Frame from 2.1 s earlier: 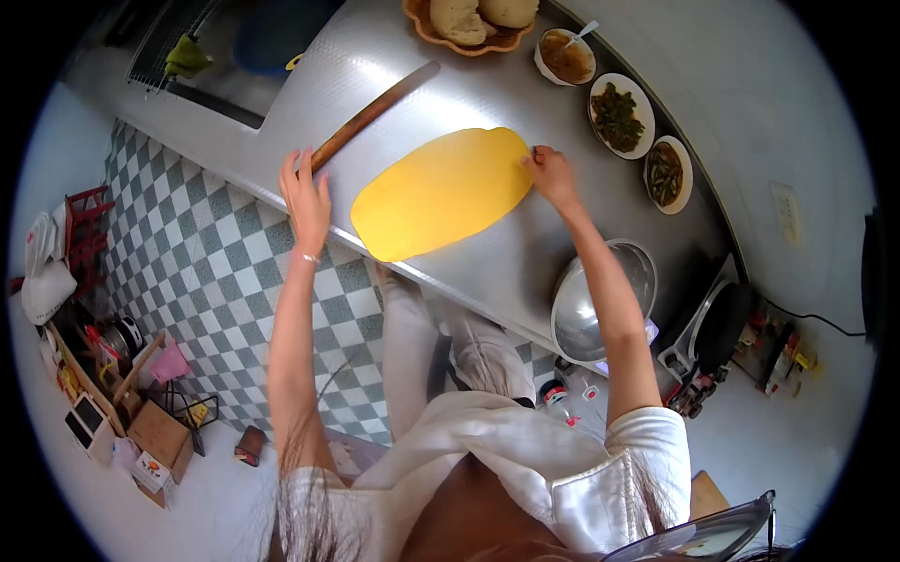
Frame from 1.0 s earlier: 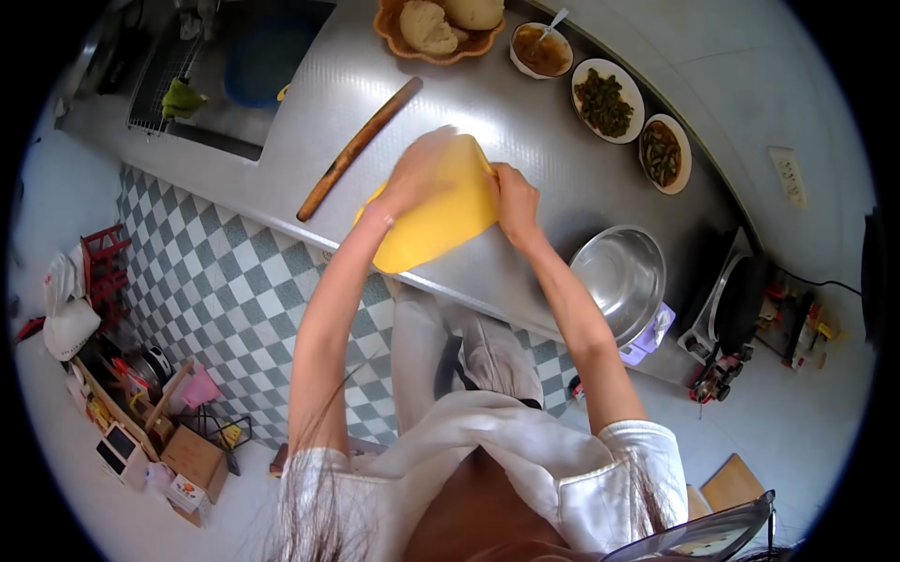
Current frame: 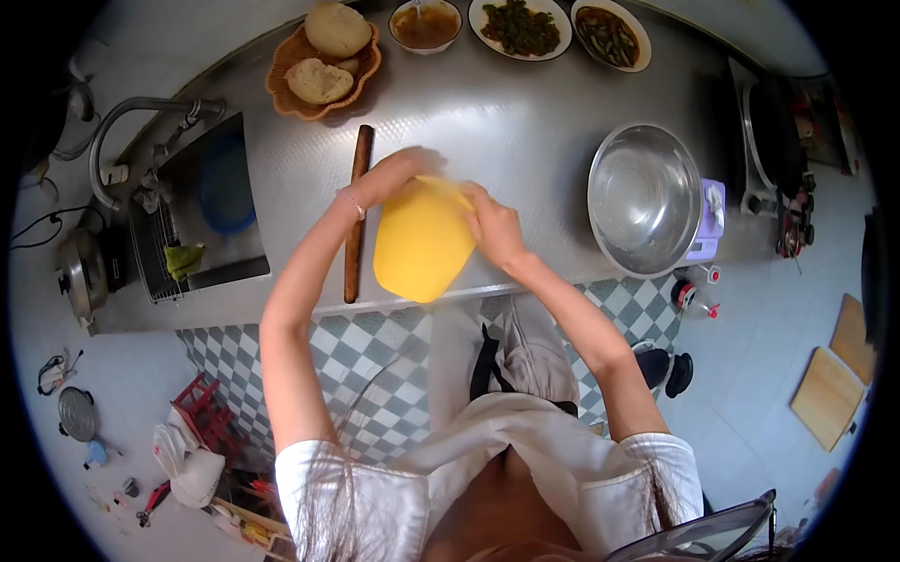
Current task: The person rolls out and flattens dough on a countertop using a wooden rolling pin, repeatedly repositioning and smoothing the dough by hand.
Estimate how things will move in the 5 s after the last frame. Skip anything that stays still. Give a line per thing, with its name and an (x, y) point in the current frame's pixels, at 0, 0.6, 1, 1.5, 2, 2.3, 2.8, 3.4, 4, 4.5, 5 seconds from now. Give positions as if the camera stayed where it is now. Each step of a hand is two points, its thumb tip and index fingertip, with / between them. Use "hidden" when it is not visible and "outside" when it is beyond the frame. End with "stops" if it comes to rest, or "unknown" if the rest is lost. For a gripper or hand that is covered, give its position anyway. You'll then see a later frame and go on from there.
yellow dough sheet: (425, 239) (426, 249) (400, 305) (430, 229) (441, 198) (440, 199) (438, 202) (429, 211) (437, 189) stops
left hand: (419, 180)/(441, 170) (393, 235)/(413, 226) (345, 341)/(368, 336) (363, 254)/(360, 224) (382, 259)/(400, 244) (378, 294)/(373, 272) (409, 261)/(400, 268) (383, 257)/(378, 256) (401, 264)/(399, 263) (399, 264)/(389, 265) (436, 234)/(407, 214)
right hand: (460, 210)/(463, 188) (454, 261)/(433, 239) (408, 371)/(385, 352) (457, 274)/(438, 245) (430, 287)/(416, 267) (486, 172)/(485, 161) (456, 137)/(468, 123) (443, 149)/(441, 140) (480, 133)/(487, 131) (474, 127)/(480, 123) (454, 211)/(427, 193)

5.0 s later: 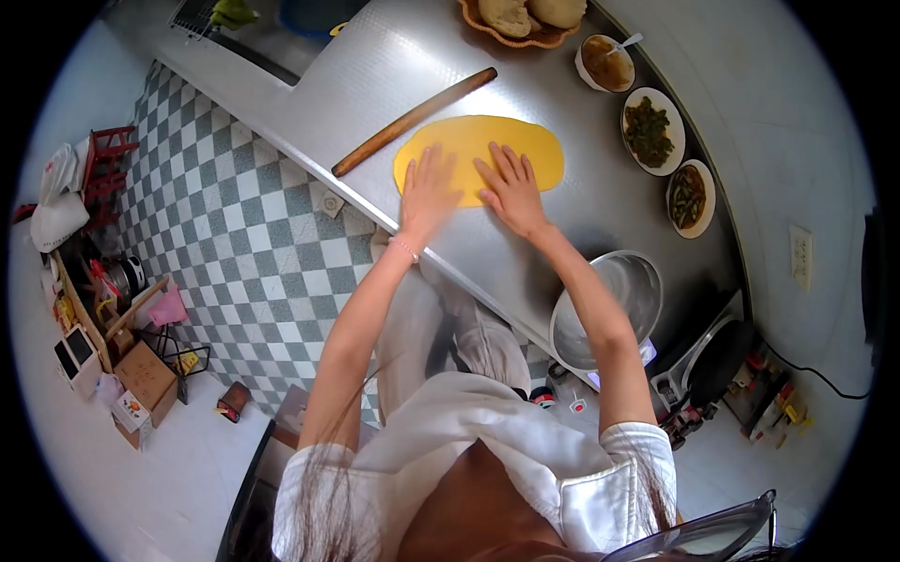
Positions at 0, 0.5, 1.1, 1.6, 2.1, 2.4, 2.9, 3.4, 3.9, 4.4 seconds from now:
wooden rolling pin: (412, 119) (415, 117) (449, 138) (459, 176) (471, 191) (456, 170) (465, 187) (448, 193) (513, 164) (521, 144)
left hand: (454, 191)/(452, 156) (364, 163)/(359, 143) (383, 118)/(354, 93) (398, 152)/(375, 124) (405, 216)/(404, 195) (401, 187)/(386, 157) (400, 210)/(405, 180) (397, 149)/(422, 139) (446, 172)/(459, 149) (463, 128)/(453, 91)
right hand: (486, 189)/(484, 158) (450, 102)/(439, 94) (461, 101)/(475, 65) (485, 133)/(495, 99) (506, 191)/(500, 171) (481, 173)/(482, 139) (493, 192)/(502, 164) (463, 231)/(483, 218) (551, 175)/(556, 155) (555, 132)/(563, 103)

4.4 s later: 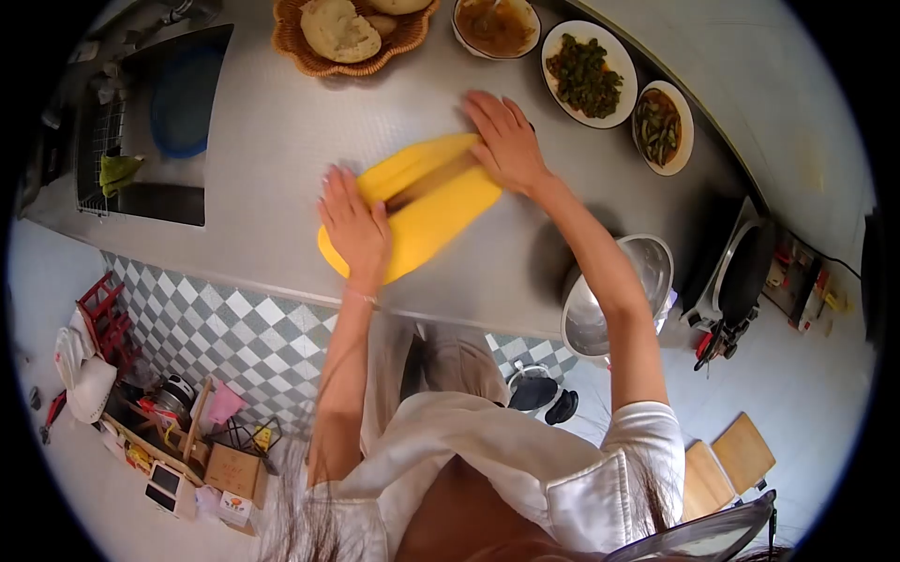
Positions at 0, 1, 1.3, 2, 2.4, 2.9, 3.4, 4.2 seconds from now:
wooden rolling pin: (439, 176) (463, 227) (493, 234) (378, 235) (432, 196) (418, 208) (458, 193) (480, 180)
left hand: (369, 192)/(336, 162) (439, 248)/(422, 213) (442, 284)/(447, 250) (326, 206)/(348, 176) (432, 125)/(456, 85) (399, 165)/(428, 130) (451, 137)/(487, 110) (471, 147)/(508, 127)
right hand: (470, 143)/(464, 104) (506, 186)/(503, 144) (531, 217)/(523, 200) (396, 275)/(433, 261) (497, 201)/(544, 198) (466, 240)/(503, 231) (506, 219)/(546, 212) (529, 210)/(572, 208)

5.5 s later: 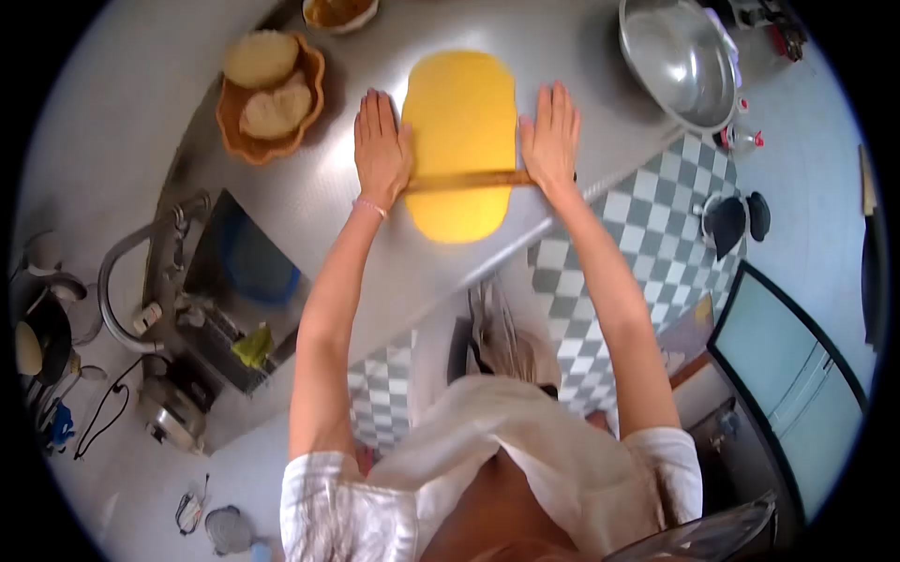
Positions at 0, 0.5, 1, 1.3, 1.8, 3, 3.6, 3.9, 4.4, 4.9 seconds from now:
wooden rolling pin: (470, 180) (472, 220) (469, 240) (467, 214) (461, 158) (464, 258) (463, 194) (461, 187) (457, 124) (460, 130)
left hand: (407, 124)/(384, 94) (421, 215)/(405, 177) (414, 249)/(416, 220) (401, 226)/(414, 204) (391, 119)/(377, 94) (403, 269)/(417, 247) (411, 191)/(397, 156) (415, 186)/(400, 149) (401, 106)/(385, 68) (410, 120)/(394, 84)
right hand: (523, 117)/(544, 85) (517, 205)/(532, 172) (516, 246)/(527, 228) (524, 226)/(533, 208) (514, 120)/(531, 90) (519, 264)/(524, 247) (511, 189)/(524, 156) (515, 172)/(529, 138) (516, 93)/(533, 57) (518, 107)/(527, 71)

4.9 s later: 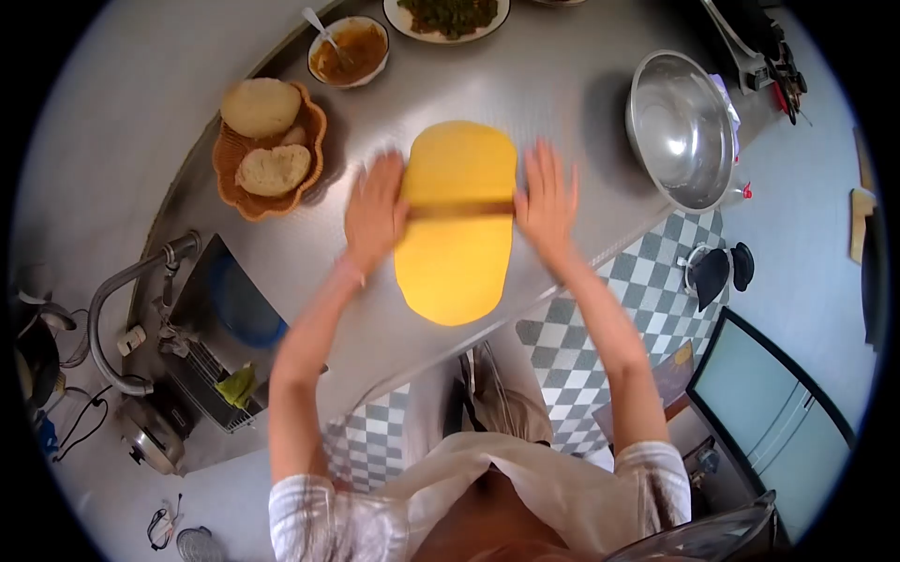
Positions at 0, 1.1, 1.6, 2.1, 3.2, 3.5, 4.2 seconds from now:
wooden rolling pin: (458, 211) (452, 136) (448, 114) (453, 117) (483, 145) (481, 180) (480, 269)
left hand: (409, 195)/(395, 154) (391, 134)/(369, 99) (395, 103)/(362, 71) (401, 116)/(370, 81) (454, 130)/(441, 89) (456, 208)/(447, 164) (420, 282)/(417, 247)
right hand: (518, 189)/(532, 153) (498, 79)/(512, 37) (488, 40)/(501, 1) (487, 54)/(497, 14) (537, 120)/(553, 83) (536, 196)/(548, 159) (534, 270)/(548, 237)

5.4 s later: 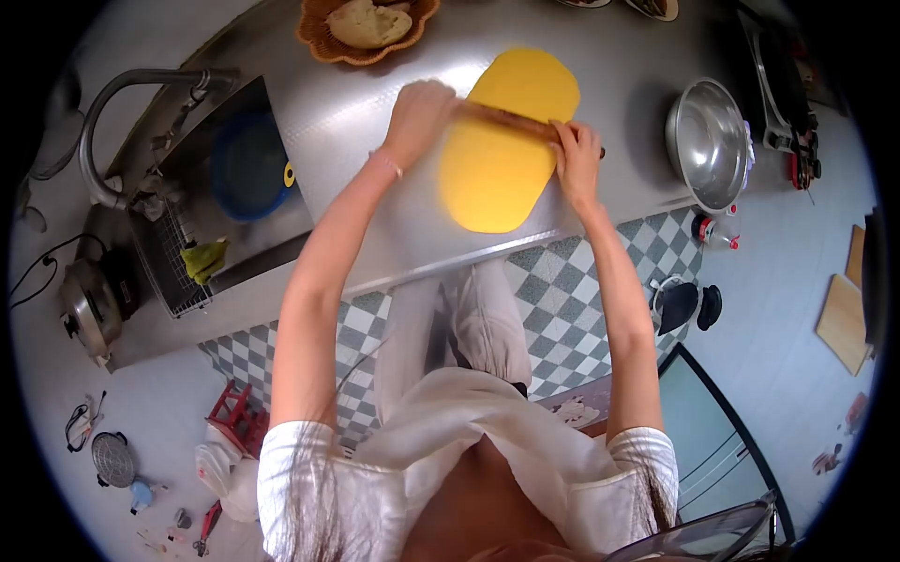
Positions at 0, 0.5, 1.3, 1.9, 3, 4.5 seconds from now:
wooden rolling pin: (513, 122) (497, 133) (462, 221) (591, 131) (617, 97) (617, 97)
left hand: (455, 104)/(447, 98) (473, 103)/(473, 68) (419, 236)/(430, 201) (444, 243)/(442, 233) (462, 218)/(455, 227) (474, 199)/(466, 190)
right hand: (553, 145)/(551, 122) (540, 134)/(565, 107) (504, 259)/(523, 233) (610, 197)/(620, 183) (518, 167)/(500, 152) (468, 146)/(443, 144)

